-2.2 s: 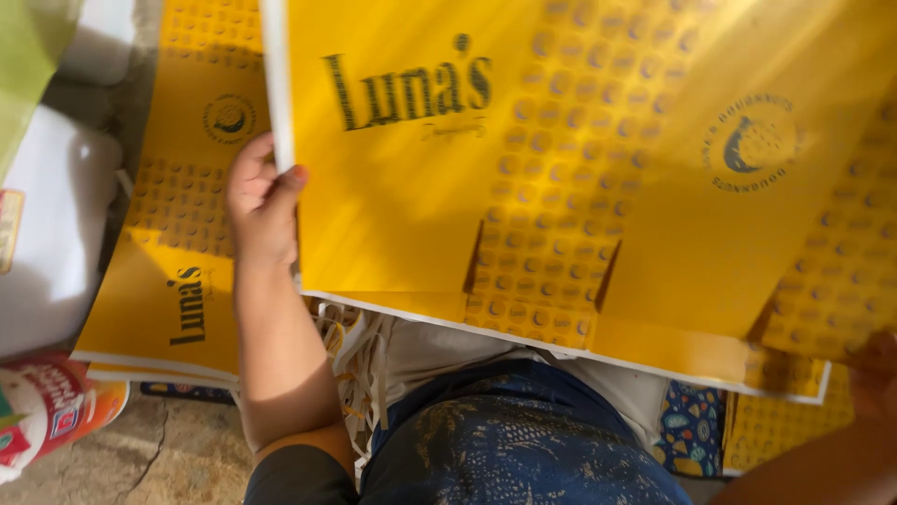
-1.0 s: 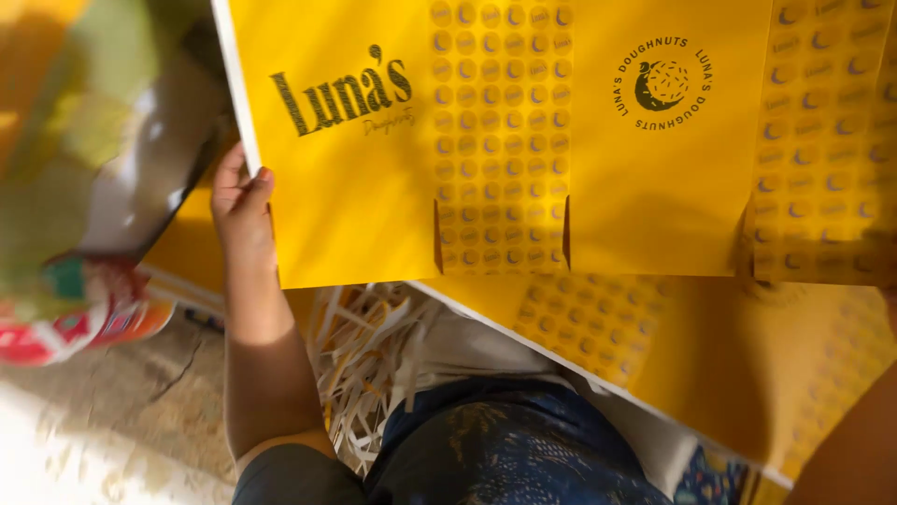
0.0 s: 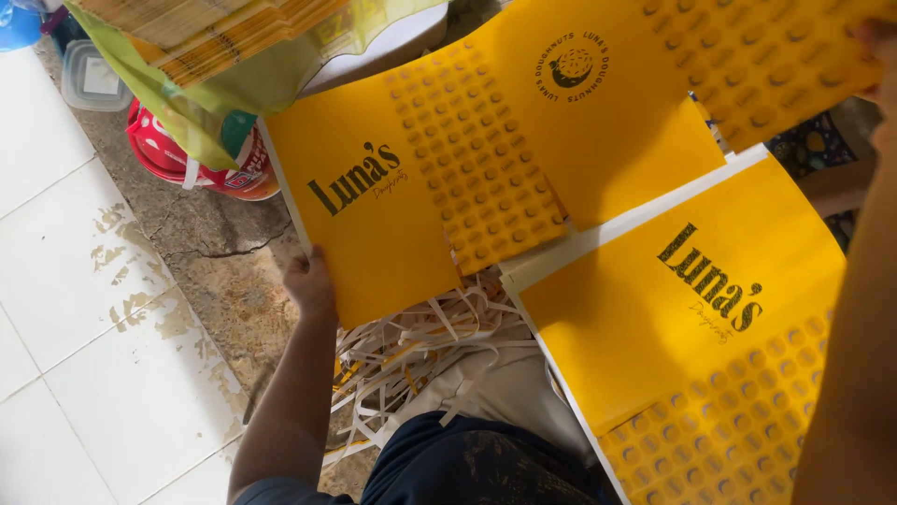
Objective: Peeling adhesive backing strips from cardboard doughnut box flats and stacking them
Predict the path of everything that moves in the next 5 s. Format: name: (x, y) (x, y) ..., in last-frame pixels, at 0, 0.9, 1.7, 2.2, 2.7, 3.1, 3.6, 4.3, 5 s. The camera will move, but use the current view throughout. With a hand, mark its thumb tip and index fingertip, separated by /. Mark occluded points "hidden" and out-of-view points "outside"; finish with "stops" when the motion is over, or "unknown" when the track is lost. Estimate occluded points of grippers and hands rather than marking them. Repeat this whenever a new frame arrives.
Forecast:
yellow doughnut box flat: (526, 133) (506, 138) (497, 130) (528, 132) stops
yellow doughnut box flat: (729, 379) (729, 379) (729, 379) (729, 379) (729, 379) (729, 379) (729, 379) (813, 480) outside
left hand: (317, 247)/(319, 263) (353, 247)/(347, 252) (374, 244)/(339, 220) (580, 185)/(572, 125) (706, 344)/(737, 295) (696, 286)/(707, 233) (726, 246)/(735, 178) (723, 176)/(724, 167) (744, 242)/(791, 198)

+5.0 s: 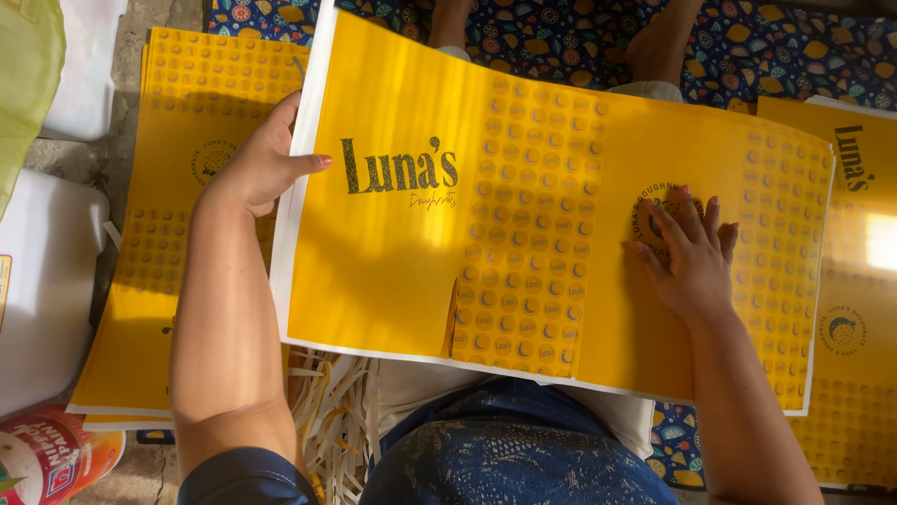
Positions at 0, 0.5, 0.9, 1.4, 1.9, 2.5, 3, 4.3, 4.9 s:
yellow doughnut box flat: (582, 224) (600, 230) (607, 219) (585, 215) (585, 217) (585, 216) (575, 214) (578, 207) (592, 211)
long white paper strip: (547, 379) (547, 379) (547, 379) (547, 379) (547, 379) (547, 379) (547, 379) (409, 350) (416, 344)
left hand: (330, 161)/(327, 100) (362, 179)/(349, 119) (379, 180)/(366, 138) (346, 153)/(329, 121) (318, 199)/(294, 177) (310, 293)/(306, 242) (276, 230)/(297, 194) (330, 216)/(331, 222) (350, 333)/(342, 294)
right hand: (638, 246)/(650, 205) (599, 235)/(600, 186) (532, 300)/(526, 236) (462, 345)/(449, 298) (455, 337)/(454, 316) (445, 341)/(444, 336) (462, 312)/(449, 297) (356, 305)/(339, 253) (369, 320)/(360, 242)

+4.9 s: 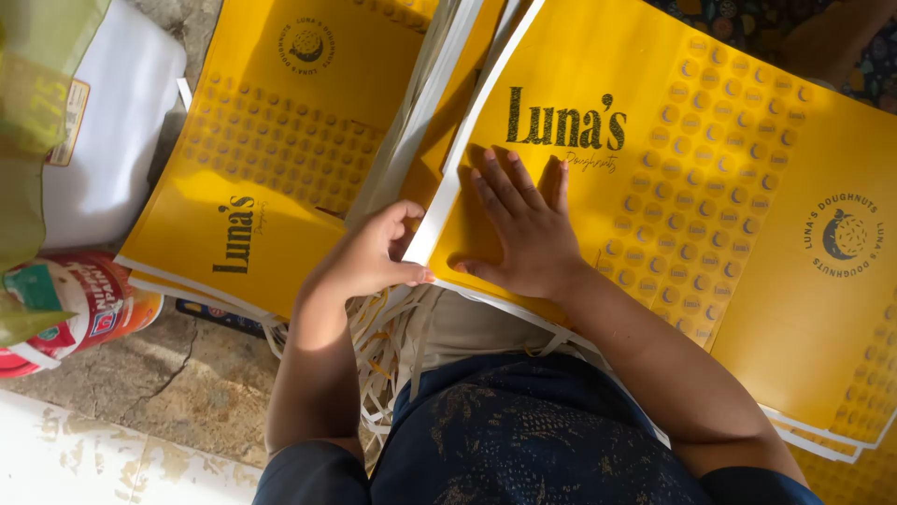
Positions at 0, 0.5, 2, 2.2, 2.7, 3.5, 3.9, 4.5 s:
yellow doughnut box flat: (743, 217) (753, 216) (728, 218) (723, 218) (701, 218) (674, 194) (711, 193) (696, 189)
long white paper strip: (476, 296) (444, 327) (633, 283) (619, 259) (661, 319) (609, 312) (675, 289) (652, 327)
left hand: (431, 269)/(429, 227) (432, 334)/(452, 273) (702, 330)/(684, 323) (736, 324)/(734, 253) (656, 385)/(706, 303) (593, 317)/(639, 244) (704, 377)/(746, 298) (717, 365)/(745, 305)
right hand: (455, 261)/(466, 177) (553, 238)/(544, 199) (729, 347)/(694, 305) (705, 357)/(722, 299) (824, 330)/(825, 314) (720, 377)/(776, 316) (775, 377)/(764, 362) (797, 378)/(820, 359)

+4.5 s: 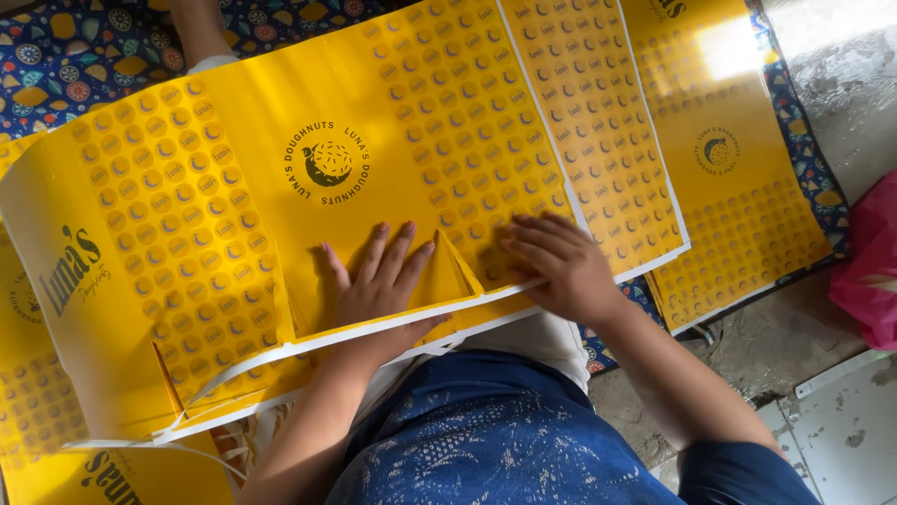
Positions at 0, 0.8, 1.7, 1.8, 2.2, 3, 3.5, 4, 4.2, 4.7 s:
long white paper strip: (371, 327) (400, 331) (423, 343) (424, 342) (424, 342) (422, 353) (429, 332) (430, 346) (436, 352) (425, 314)
left hand: (451, 309)/(432, 246) (444, 316)/(428, 248) (449, 323)/(428, 249) (450, 322)/(428, 249) (449, 323)/(425, 246) (450, 324)/(426, 244) (447, 321)/(430, 252) (439, 330)/(429, 269) (424, 310)/(411, 258) (427, 291)/(396, 193)
right hand: (505, 272)/(504, 245) (610, 269)/(603, 175) (570, 140)/(564, 137) (555, 126)/(559, 115) (547, 92)/(549, 74) (533, 101)/(533, 79) (562, 79)/(550, 62) (514, 52)/(520, 53) (518, 86)/(522, 75) (539, 64)/(542, 57)

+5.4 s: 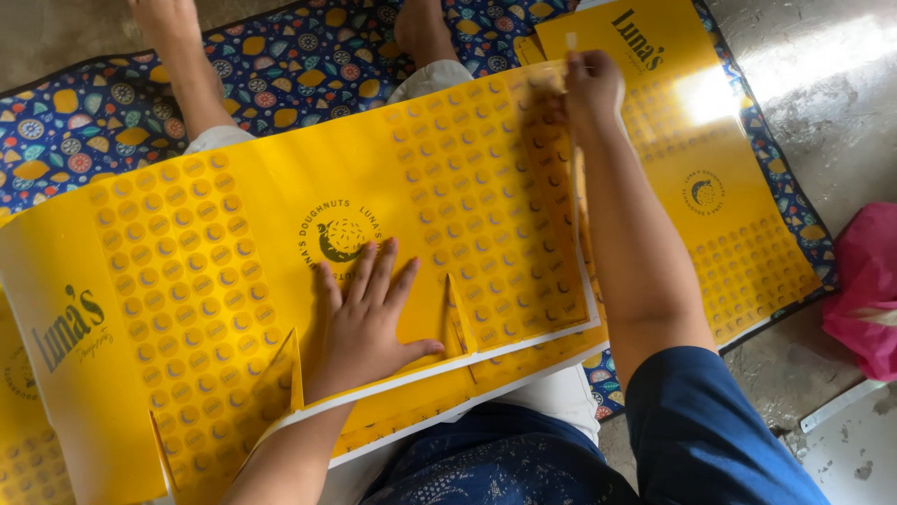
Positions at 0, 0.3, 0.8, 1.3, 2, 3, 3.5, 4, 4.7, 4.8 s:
yellow doughnut box flat: (287, 274) (303, 289) stops
long white paper strip: (448, 363) (430, 303) outside outside (711, 340) (467, 475) outside (445, 335) (304, 409) (320, 382)
left hand: (439, 349)/(406, 255) (303, 438)/(304, 296) outside outside (474, 440)/(436, 351) (341, 234)/(336, 213) (448, 291)/(463, 313) (455, 377)/(460, 376) (108, 300)/(167, 323) (218, 280)/(240, 313)
right hand: (572, 58)/(573, 71) (706, 84)/(696, 74) (636, 84)/(674, 100) outside (555, 183)/(567, 145) (402, 430)/(422, 422) (425, 339)/(408, 284) (607, 121)/(566, 108) (434, 491)/(433, 495) outside/(421, 504)

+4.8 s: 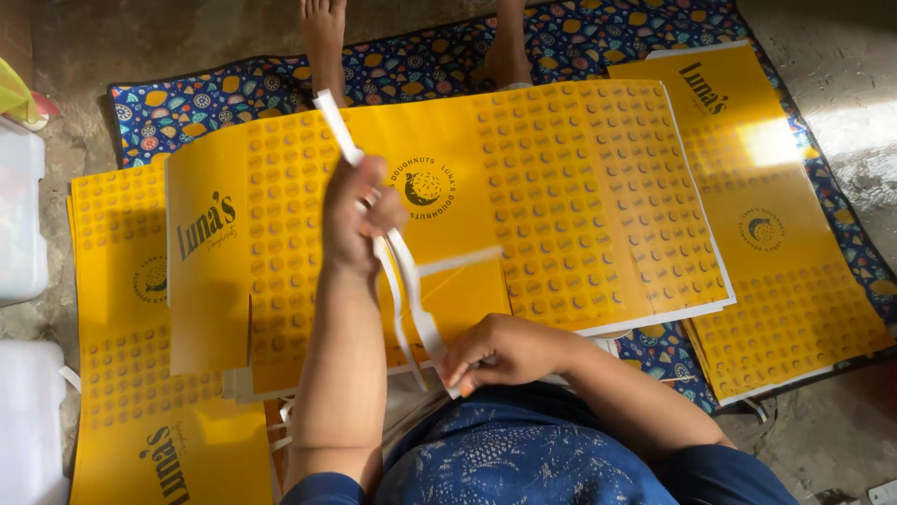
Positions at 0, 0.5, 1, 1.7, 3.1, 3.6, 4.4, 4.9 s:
long white paper strip: (395, 252) (474, 308) (490, 239) (415, 260) (481, 211) (400, 286) (465, 303) (473, 295)
left hand: (342, 163)/(349, 192) (509, 307)/(473, 191) (459, 282)/(459, 277) (315, 201)/(330, 200) (450, 250)/(459, 248) (350, 209)/(335, 200) (480, 319)/(487, 297) (441, 337)/(443, 343)
right hand: (460, 379)/(453, 380) (487, 283)/(485, 262) (599, 175)/(603, 182) (488, 308)/(490, 307) (594, 187)/(594, 192) (452, 341)/(450, 339) (490, 271)/(498, 274) (518, 231)/(523, 233)

